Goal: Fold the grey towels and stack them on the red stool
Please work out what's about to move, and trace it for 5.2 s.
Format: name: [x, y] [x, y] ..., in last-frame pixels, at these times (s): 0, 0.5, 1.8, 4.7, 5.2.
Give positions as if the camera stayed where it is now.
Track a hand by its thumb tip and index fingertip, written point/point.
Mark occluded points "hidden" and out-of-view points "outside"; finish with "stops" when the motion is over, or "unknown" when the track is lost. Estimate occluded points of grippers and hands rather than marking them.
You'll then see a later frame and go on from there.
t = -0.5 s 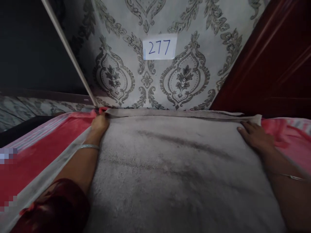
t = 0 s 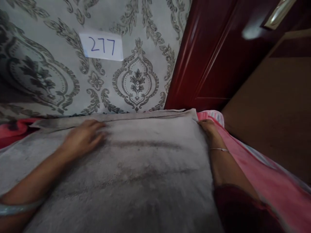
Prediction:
grey towel: [126, 178] [127, 178] [134, 180] outside outside
left hand: [113, 139]/[114, 129] [121, 155]/[124, 135] [97, 137]/[96, 127] unknown

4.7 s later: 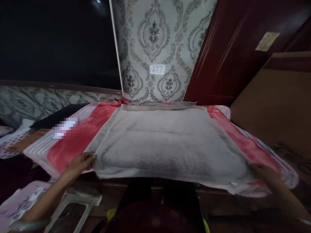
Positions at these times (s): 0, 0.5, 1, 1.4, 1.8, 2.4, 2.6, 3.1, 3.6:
grey towel: [165, 137] [170, 136] [168, 135] [162, 134] [163, 136] [163, 137] [161, 137] [158, 138] [158, 136]
left hand: [98, 157]/[96, 158] [113, 131]/[111, 135] [109, 127]/[107, 130] [112, 123]/[111, 126] unknown

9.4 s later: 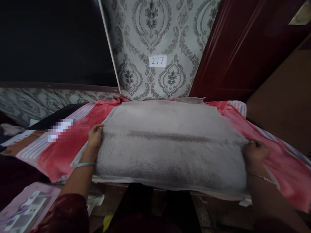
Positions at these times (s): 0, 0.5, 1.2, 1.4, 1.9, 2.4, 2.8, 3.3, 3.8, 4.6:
grey towel: [168, 137] [168, 138] [160, 137] [160, 135] [163, 136] [166, 136] [157, 136] [156, 136] [156, 136] [160, 137]
left hand: [103, 128]/[103, 126] [100, 128]/[103, 125] [147, 137]/[150, 134] [147, 135]/[149, 133] [146, 134]/[148, 132] [121, 131]/[122, 128] [120, 131]/[123, 128] [120, 131]/[122, 129] [120, 131]/[122, 130] [115, 131]/[119, 129]

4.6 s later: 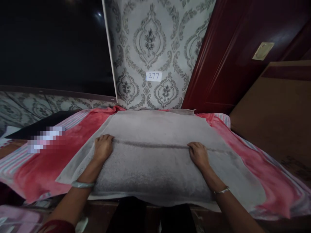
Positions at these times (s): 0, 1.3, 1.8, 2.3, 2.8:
grey towel: [155, 147] [159, 149] [163, 147] [162, 145] [157, 145]
left hand: [110, 140]/[114, 138] [121, 145]/[121, 138] [149, 143]/[150, 143] [123, 140]/[124, 141] [105, 138]/[105, 139]
right hand: [191, 147]/[186, 146] [193, 148]/[190, 145] [194, 148]/[190, 145] [198, 147]/[193, 141] [214, 148]/[210, 146]

